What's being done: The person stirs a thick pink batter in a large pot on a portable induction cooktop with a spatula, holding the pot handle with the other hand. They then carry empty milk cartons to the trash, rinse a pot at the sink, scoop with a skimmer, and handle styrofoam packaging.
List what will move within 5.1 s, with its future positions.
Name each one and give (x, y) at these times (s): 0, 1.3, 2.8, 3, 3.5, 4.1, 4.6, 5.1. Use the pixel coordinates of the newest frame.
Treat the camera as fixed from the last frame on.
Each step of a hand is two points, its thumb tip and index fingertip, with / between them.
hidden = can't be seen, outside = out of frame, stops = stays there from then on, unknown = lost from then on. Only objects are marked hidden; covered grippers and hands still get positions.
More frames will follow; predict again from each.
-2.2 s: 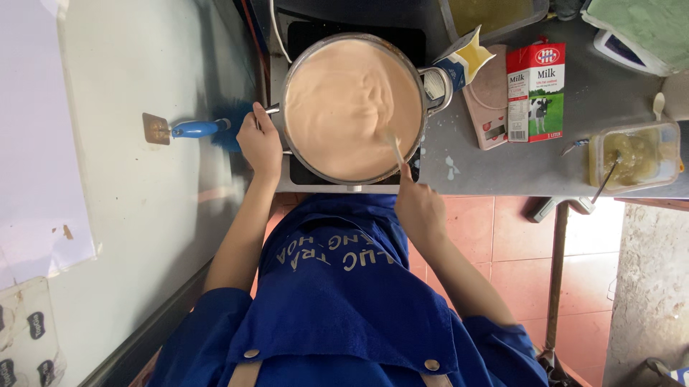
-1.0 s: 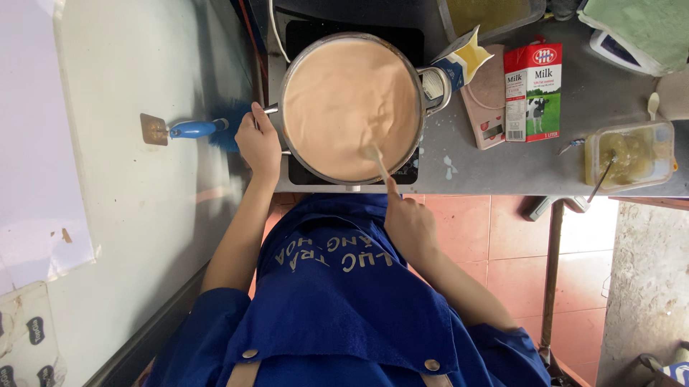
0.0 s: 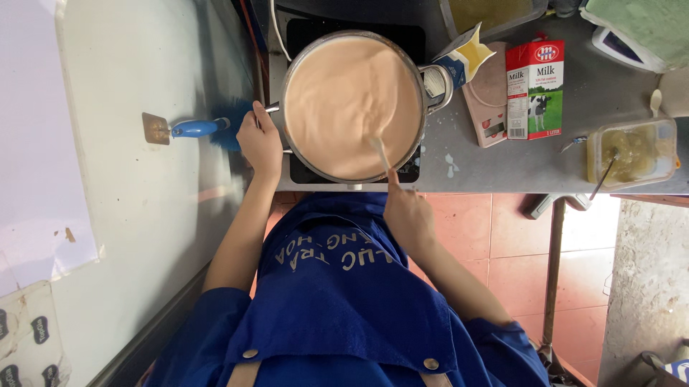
white-handled silicone spatula: (382, 154) (380, 154) (370, 112) (363, 133) (363, 151) (421, 111) (414, 146) (366, 167)
right hand: (394, 195)/(397, 167) (415, 194)/(401, 178) (390, 123)/(396, 126) (386, 142)/(388, 146) (399, 165)/(400, 182) (453, 139)/(462, 147) (447, 160)/(453, 167) (394, 174)/(399, 185)

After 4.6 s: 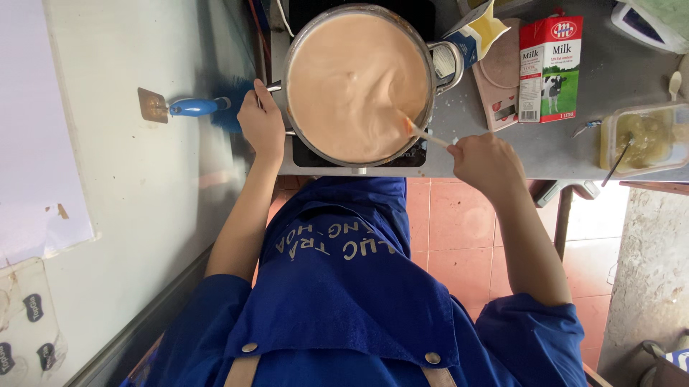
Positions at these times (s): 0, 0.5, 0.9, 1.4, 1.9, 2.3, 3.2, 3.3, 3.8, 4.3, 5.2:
white-handled silicone spatula: (420, 132) (370, 153) (363, 144) (377, 124) (372, 122) (360, 137) (361, 146) stops
red and green milk carton: (550, 70) (550, 70) (550, 70) (550, 70) (550, 70) (550, 70) (550, 70) (548, 61) (581, 75) (582, 119) (209, 305)
opened blue and white carton: (475, 38) (475, 38) (475, 38) (475, 38) (475, 38) (475, 38) (475, 38) (475, 38) (453, 37) (508, 32) outside
left hand: (258, 81)/(266, 107) (257, 82)/(266, 107) (256, 82)/(266, 108) (255, 84)/(265, 107) (257, 83)/(266, 110) (257, 83)/(267, 106) (245, 90)/(237, 100) (271, 101)/(246, 101) (442, 89)/(430, 14) (477, 57)/(473, 15) outside
right hand: (453, 148)/(459, 155) (397, 162)/(402, 173) (399, 158)/(399, 175) (415, 160)/(412, 145) (396, 168)/(386, 138) (382, 179)/(374, 149) (495, 114)/(540, 112) (513, 94)/(587, 87) (512, 104)/(608, 83) (501, 144)/(516, 116) (283, 282)/(245, 276)

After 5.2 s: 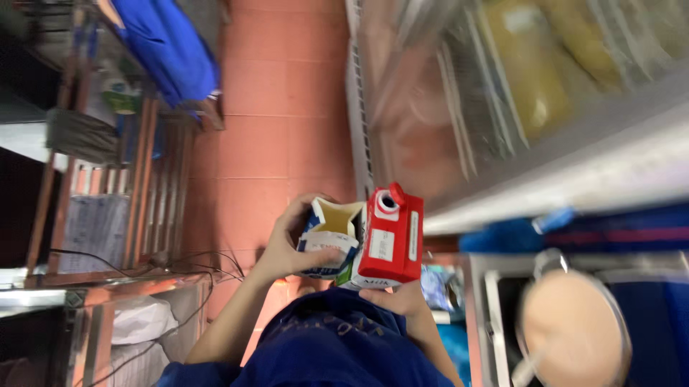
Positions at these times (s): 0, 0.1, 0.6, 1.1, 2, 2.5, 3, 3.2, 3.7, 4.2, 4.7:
red and green milk carton: (388, 242) (381, 221) (326, 41) outside outside outside outside outside outside outside hidden
opened blue and white carton: (328, 236) (319, 201) (262, 17) outside outside outside outside outside outside outside hidden
left hand: (334, 257)/(328, 202) (327, 229)/(318, 179) (276, 50)/(257, 32) outside outside outside outside outside outside outside outside
right hand: (367, 294)/(374, 259) (355, 272)/(358, 237) (325, 92)/(319, 50) outside outside outside outside outside outside outside outside

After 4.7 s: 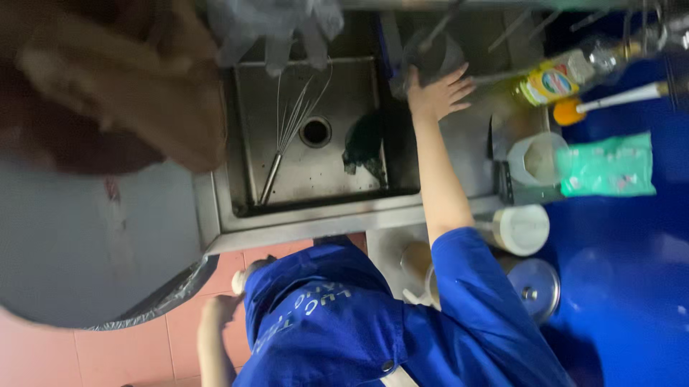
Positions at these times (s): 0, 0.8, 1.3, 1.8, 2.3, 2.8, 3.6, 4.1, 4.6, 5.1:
clear plastic water pitcher: (433, 59) (399, 96) (403, 98) (411, 86) (391, 104) hidden hidden hidden hidden hidden
left hand: (245, 295)/(231, 306) (345, 149)/(350, 151) (336, 122)/(336, 121) (304, 182)/(285, 180) (346, 160)/(336, 145) (277, 190)/(262, 198) (300, 196)/(292, 193) (282, 201)/(278, 193) (291, 202)/(293, 198) (333, 202)/(332, 202)
right hand: (413, 67)/(472, 62) (440, 49)/(444, 42) (442, 79)/(454, 56) (437, 72)/(436, 62) (432, 97)/(436, 55) (451, 128)/(469, 113) (393, 332)/(393, 323) outside/(446, 386) outside outside

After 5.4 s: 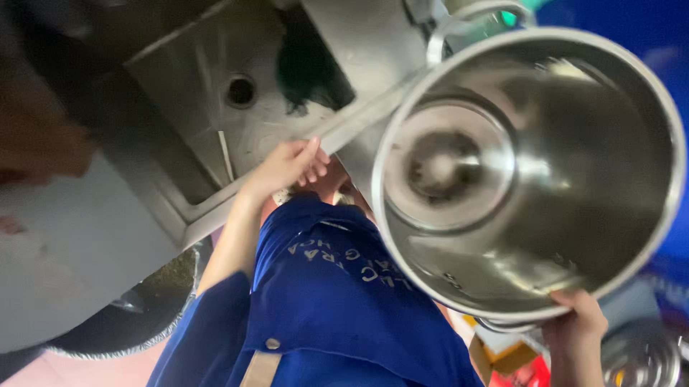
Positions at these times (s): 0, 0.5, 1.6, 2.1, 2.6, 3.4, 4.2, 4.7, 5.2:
empty stainless steel stockpot: (522, 177) (253, 77) (240, 82) (241, 86) (255, 73) stops
left hand: (317, 141)/(326, 165) (222, 186)/(230, 202) (238, 148)/(239, 163) (224, 158)/(224, 167) (272, 115)/(272, 123) (263, 81)/(267, 84) (277, 117)/(273, 124) (331, 200)/(328, 193) (320, 164)/(324, 173)
right hand: (567, 294)/(553, 283) (392, 106)/(389, 103) (312, 90)/(320, 98) outside outside outside outside outside outside

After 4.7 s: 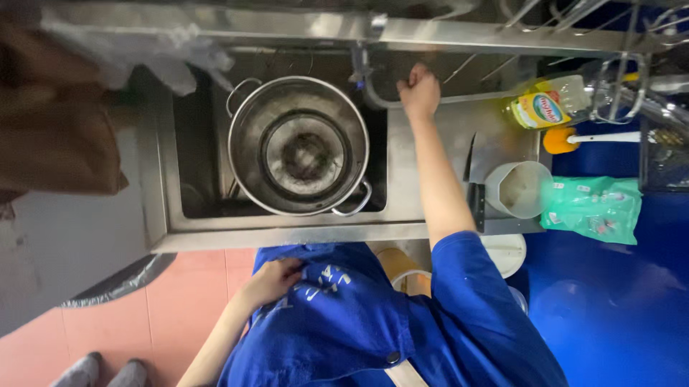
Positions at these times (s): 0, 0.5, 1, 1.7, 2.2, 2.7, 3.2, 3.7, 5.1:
clear plastic water pitcher: (385, 82) (386, 77) (347, 102) (391, 72) (344, 74) (384, 79) (368, 69) (368, 69) hidden
left hand: (299, 274)/(300, 264) (306, 244)/(305, 252) (315, 151)/(318, 143) (243, 163)/(246, 135) (314, 124)/(303, 109) (346, 129)/(350, 130) (350, 88)/(370, 99) (352, 106)/(362, 109) (250, 175)/(253, 163)
right hand: (401, 78)/(413, 80) (415, 73)/(428, 82) (351, 138)/(353, 138) (419, 57)/(426, 60) (360, 85)/(361, 84) (415, 66)/(420, 61) (380, 105)/(385, 90) (384, 109)/(395, 96) outside

